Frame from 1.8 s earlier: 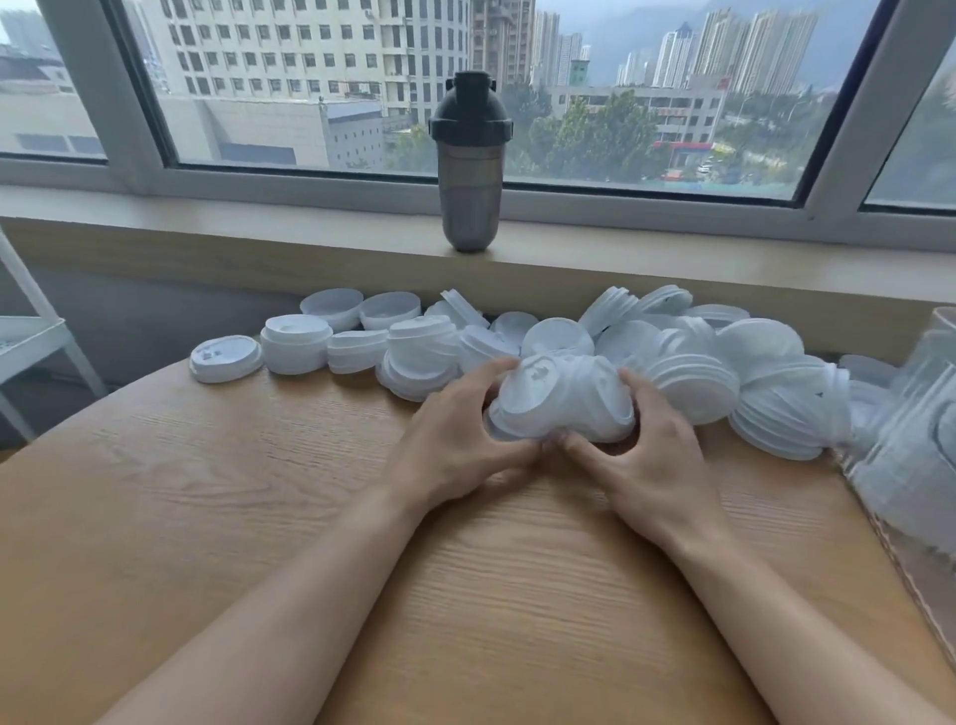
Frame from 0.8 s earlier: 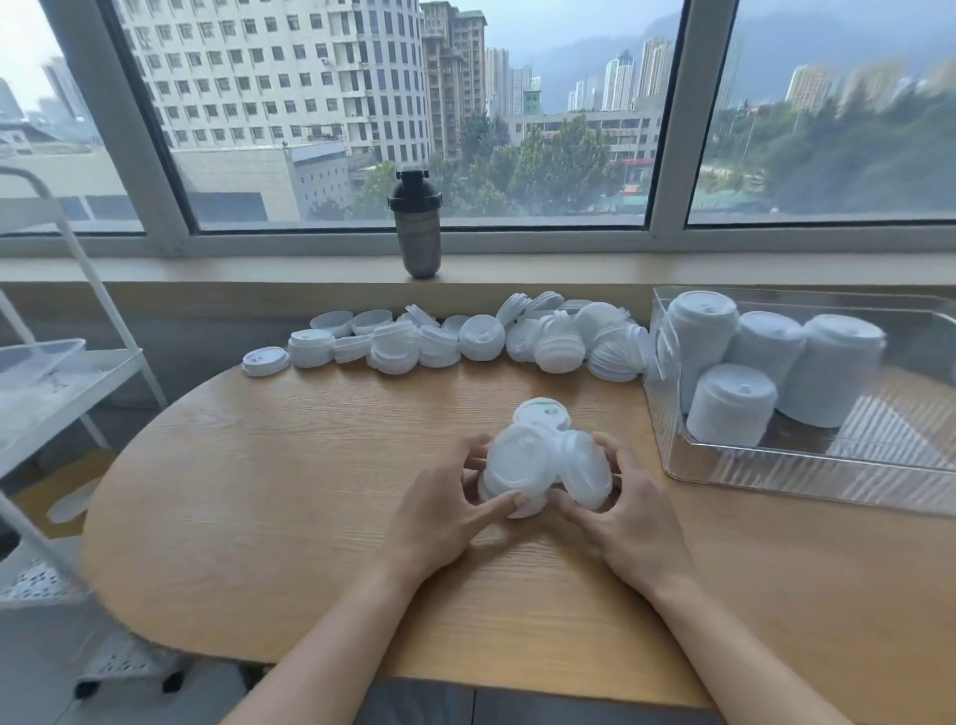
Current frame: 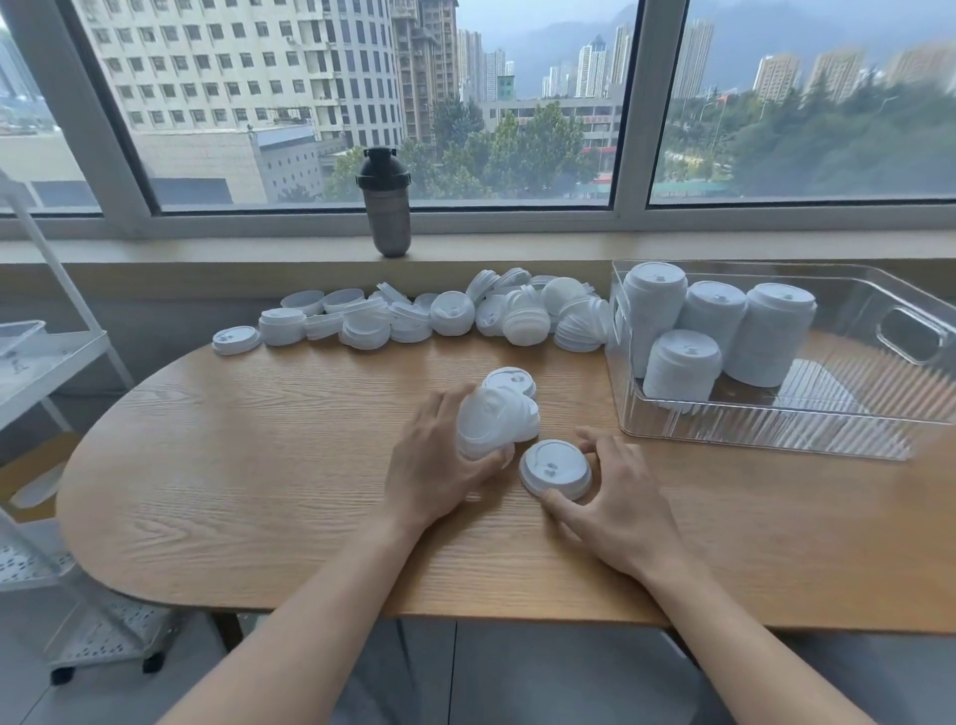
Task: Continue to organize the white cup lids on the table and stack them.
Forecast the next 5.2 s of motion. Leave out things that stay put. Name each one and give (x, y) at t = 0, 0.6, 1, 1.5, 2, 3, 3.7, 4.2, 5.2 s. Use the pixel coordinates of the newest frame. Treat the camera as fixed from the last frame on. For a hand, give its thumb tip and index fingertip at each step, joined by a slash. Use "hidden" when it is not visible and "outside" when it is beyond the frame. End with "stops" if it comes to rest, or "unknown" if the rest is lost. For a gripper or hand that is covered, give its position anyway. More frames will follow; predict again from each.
stack of white cup lids: (554, 469) (570, 472) (569, 473) (572, 473) (557, 476) (548, 478) (552, 476) (542, 451) (566, 463)
white cup lid: (487, 422) (502, 487) (506, 486) (495, 472) (488, 465) (547, 469) hidden hidden hidden
white cup lid: hidden (496, 402) (496, 402) (496, 402) (496, 402) (496, 402) (496, 402) (488, 384) (500, 452)
left hand: (513, 447)/(470, 384) (491, 527)/(502, 440) (535, 518)/(488, 444) (517, 494)/(478, 439) (513, 490)/(478, 435) (581, 503)/(542, 450) (486, 439)/(475, 423) (516, 403)/(462, 370) (511, 481)/(492, 413)
right hand: (544, 491)/(576, 428) (550, 494)/(571, 433) (550, 492)/(581, 433) (559, 485)/(590, 430) (550, 501)/(572, 452) (575, 467)/(565, 443) (541, 504)/(559, 431) (533, 477)/(546, 420) (547, 486)/(574, 428)

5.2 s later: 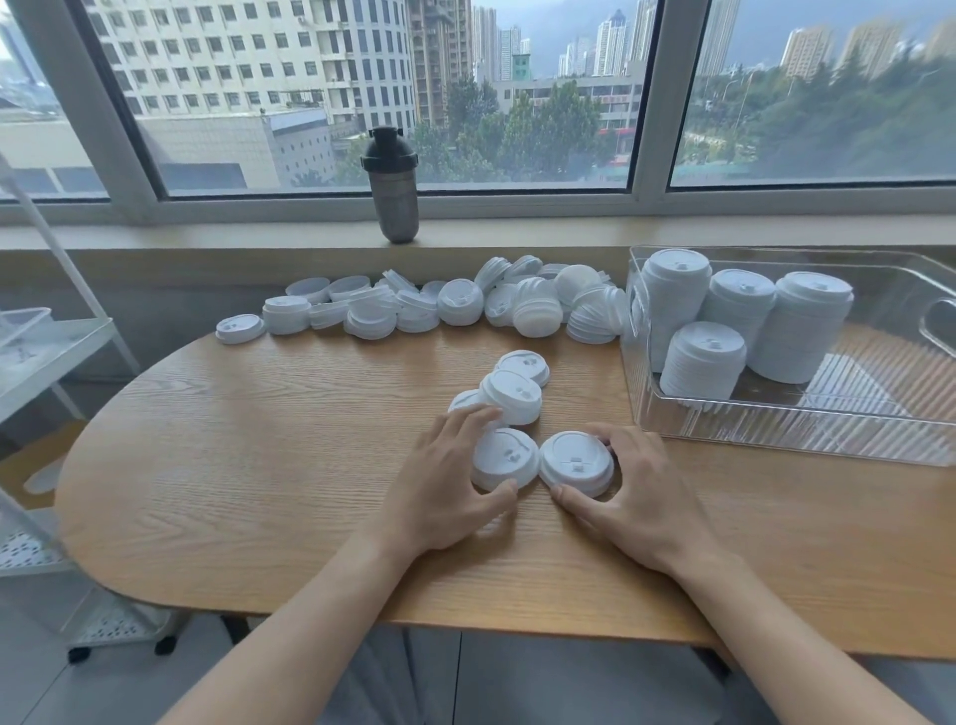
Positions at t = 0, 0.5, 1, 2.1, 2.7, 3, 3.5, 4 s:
stack of white cup lids: (577, 463) (576, 463) (562, 467) (560, 469) (561, 463) (550, 445) (543, 432) (544, 438)
white cup lid: (503, 459) (494, 453) (489, 438) (561, 459) hidden hidden hidden hidden
left hand: (517, 482)/(499, 409) (515, 472)/(483, 414) (504, 459)/(471, 406) (569, 492)/(549, 428) (461, 434)/(468, 417) (468, 434)/(455, 369) (490, 435)/(459, 369) (488, 439)/(465, 369)
right hand: (556, 488)/(585, 425) (560, 488)/(589, 427) (553, 495)/(573, 434) (590, 457)/(575, 434) (558, 490)/(574, 418) (542, 470)/(562, 405) (536, 455)/(551, 399) (536, 466)/(553, 403)

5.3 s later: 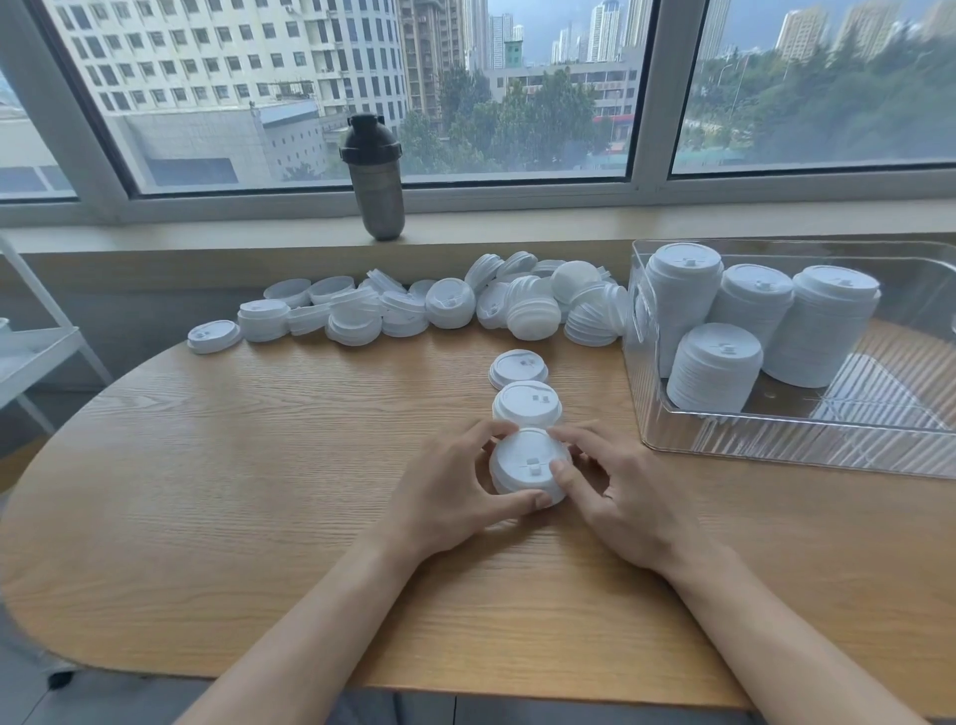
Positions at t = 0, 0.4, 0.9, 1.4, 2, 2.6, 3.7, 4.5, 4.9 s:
stack of white cup lids: (530, 469) (532, 471) (544, 468) (549, 462) stops
white cup lid: (526, 404) (526, 404) (526, 404) (524, 393) (469, 424) (462, 421) (536, 455) hidden hidden
left hand: (550, 499)/(519, 431) (548, 492)/(522, 436) (506, 417)/(497, 398) (534, 411)/(503, 380) (476, 430)/(454, 390) (484, 436)/(448, 397) (561, 482)/(530, 420) (477, 438)/(451, 389) (490, 440)/(451, 397)
right hand: (556, 461)/(546, 434) (555, 462)/(548, 437) (536, 502)/(551, 427) (542, 496)/(556, 431) (543, 498)/(558, 429) (537, 500)/(557, 423) (577, 448)/(555, 420) (544, 486)/(558, 413) (538, 488)/(559, 419)

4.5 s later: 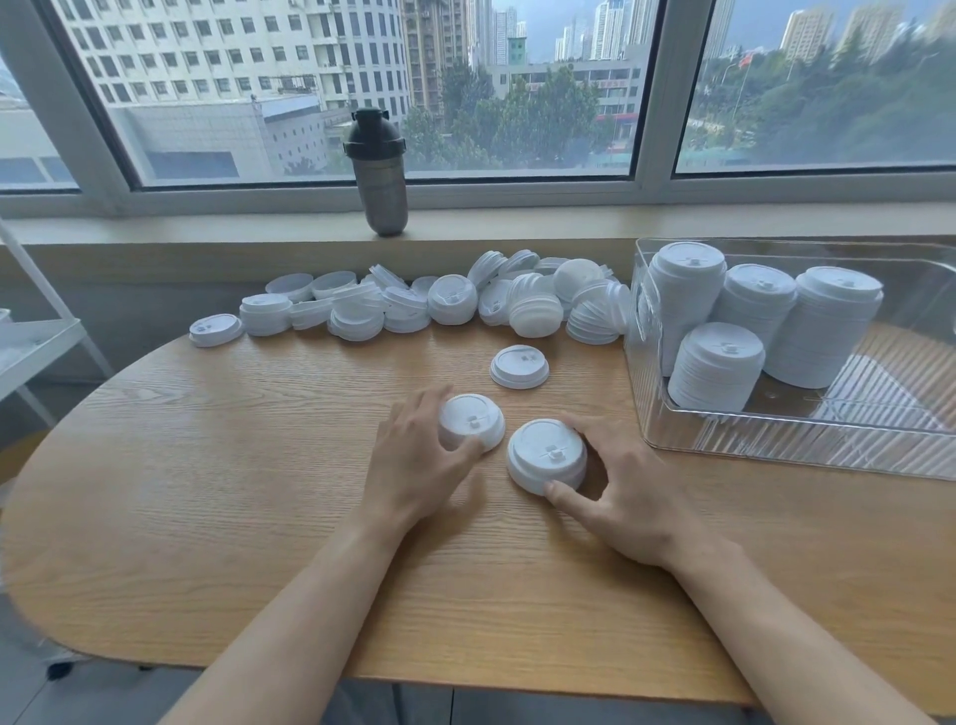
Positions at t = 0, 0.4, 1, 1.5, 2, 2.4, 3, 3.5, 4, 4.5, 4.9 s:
white cup lid: (471, 422) (470, 416) (492, 412) (543, 443) (541, 449) (544, 448) hidden hidden hidden hidden hidden
white cup lid: (471, 431) (471, 431) (471, 431) (471, 431) (471, 431) (471, 431) (475, 426) (477, 429) (472, 417) (542, 431) (544, 443)
left hand: (480, 434)/(453, 385) (492, 436)/(453, 393) (516, 433)/(478, 387) (574, 476)/(531, 411) (576, 483)/(535, 416) (553, 460)/(522, 407) (476, 435)/(455, 382) (502, 446)/(454, 378) (495, 439)/(454, 382) (545, 467)/(516, 401) (546, 480)/(523, 408)
right hand: (546, 482)/(560, 410) (540, 484)/(561, 416) (539, 489)/(558, 420) (579, 441)/(563, 409) (572, 440)/(561, 410) (574, 439)/(562, 414) (551, 479)/(561, 413) (542, 490)/(562, 415) (550, 493)/(563, 412) (554, 476)/(571, 400) (568, 443)/(559, 416)

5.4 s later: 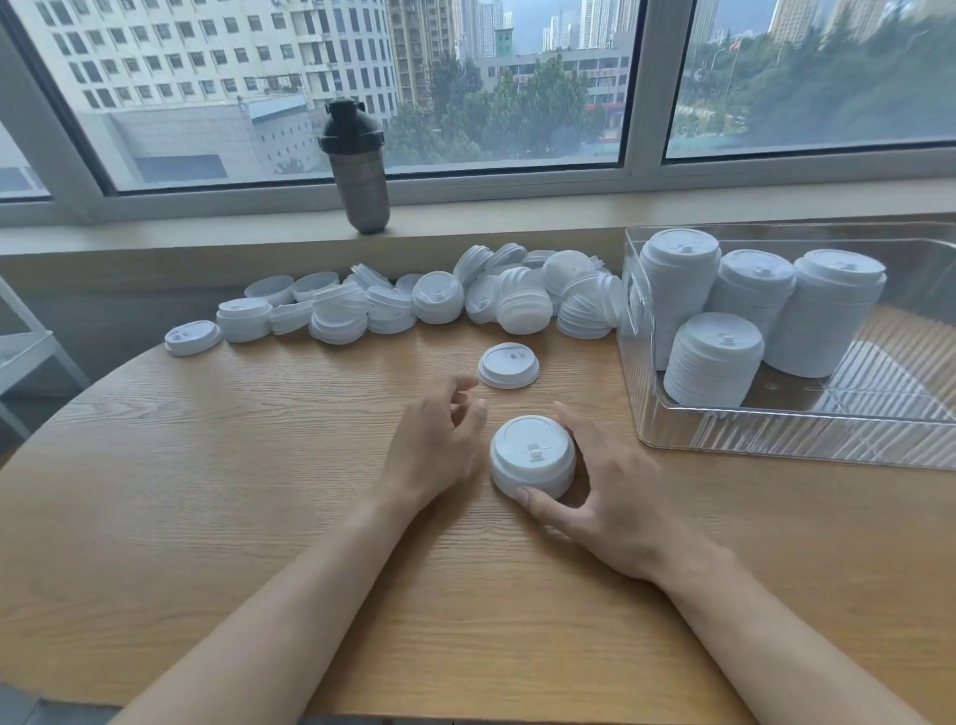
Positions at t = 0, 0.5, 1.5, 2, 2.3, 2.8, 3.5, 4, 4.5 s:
stack of white cup lids: (532, 457) (542, 451) (543, 454) (542, 452) (542, 456) (543, 451) (544, 452) (573, 463) (724, 357)
white cup lid: (508, 365) (514, 364) (462, 428) (466, 407) (523, 419) (537, 437) (538, 436) hidden hidden
left hand: (483, 398)/(476, 379) (533, 377)/(496, 337) (489, 440)/(439, 383) (481, 434)/(443, 373) (517, 454)/(493, 381) (542, 470)/(523, 398) (547, 466)/(532, 402) (512, 446)/(525, 423) (586, 427)/(583, 400)
right hand: (520, 489)/(551, 400) (531, 470)/(561, 397) (531, 490)/(562, 402) (535, 481)/(558, 412) (558, 454)/(568, 394) (559, 439)/(552, 407) (553, 444)/(555, 408) (545, 513)/(575, 414) (712, 390)/(775, 296)

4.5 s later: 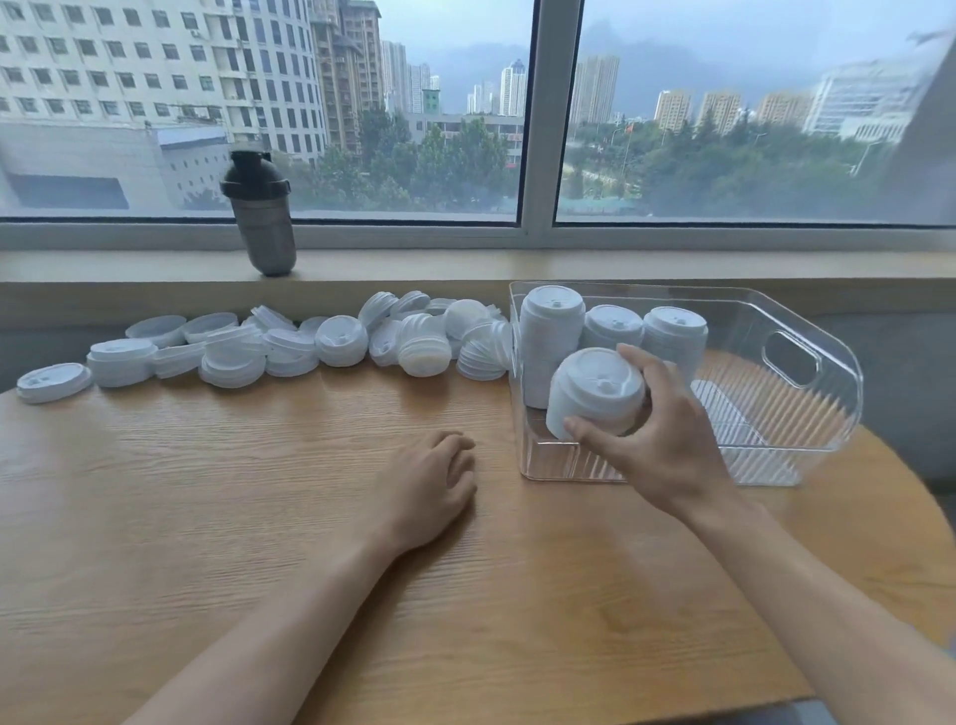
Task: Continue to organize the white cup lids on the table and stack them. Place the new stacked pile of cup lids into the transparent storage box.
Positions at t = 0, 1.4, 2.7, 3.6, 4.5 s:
stack of white cup lids: (596, 396) (591, 374) stops
small bunch of white cup lids: (424, 353) (424, 353) (424, 353) (422, 353) (440, 479)
left hand: (473, 463)/(473, 438) (477, 470)/(479, 449) (376, 401)/(349, 347) (394, 376)/(405, 331) (391, 504)/(395, 448)
right hand: (568, 426)/(616, 346) (568, 395)/(615, 348) (401, 394)/(439, 337) (393, 368)/(427, 321) (415, 522)/(448, 421)

